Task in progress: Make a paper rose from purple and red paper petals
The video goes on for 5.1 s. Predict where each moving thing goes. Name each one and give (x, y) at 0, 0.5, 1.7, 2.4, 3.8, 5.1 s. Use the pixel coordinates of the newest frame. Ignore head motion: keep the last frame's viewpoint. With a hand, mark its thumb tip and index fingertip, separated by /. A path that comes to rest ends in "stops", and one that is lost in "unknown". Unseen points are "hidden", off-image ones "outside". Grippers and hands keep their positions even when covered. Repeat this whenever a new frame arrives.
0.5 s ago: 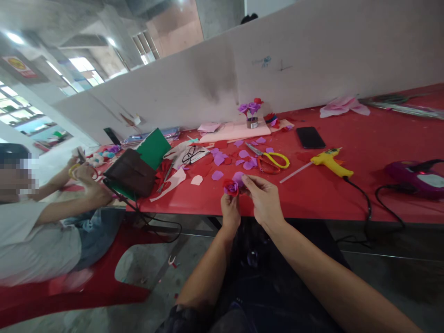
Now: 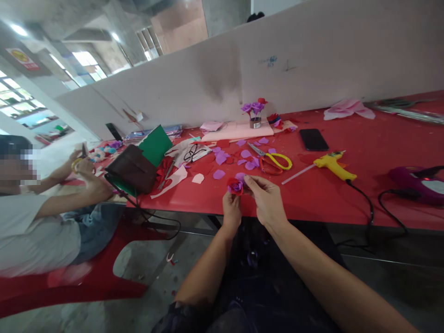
purple and red paper rose: (235, 187) (238, 187) (237, 181) (244, 182) (262, 195) (265, 201)
purple paper petal: (240, 177) (242, 179) (244, 174) (248, 174) hidden hidden
left hand: (244, 189)/(243, 187) (244, 188)/(245, 186) (247, 188)/(247, 197) (254, 192)/(252, 200) (259, 204)/(266, 208) (262, 207)/(271, 211)
right hand: (245, 177)/(243, 177) (249, 176)/(246, 179) (259, 180)/(252, 177) (248, 190)/(248, 185) (258, 207)/(256, 197) (264, 208)/(264, 203)

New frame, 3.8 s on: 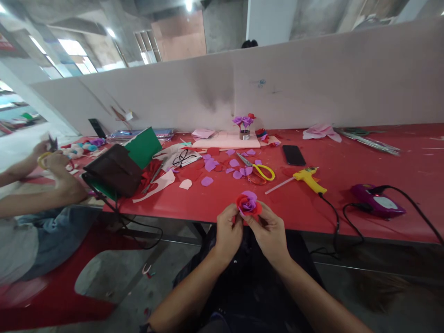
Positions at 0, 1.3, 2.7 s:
purple and red paper rose: (247, 203) (249, 209) (182, 182)
left hand: (244, 212)/(249, 216) (246, 215)/(254, 219) (189, 187)/(196, 189)
right hand: (243, 214)/(241, 204) (248, 215)/(248, 211) (236, 182)/(236, 187)

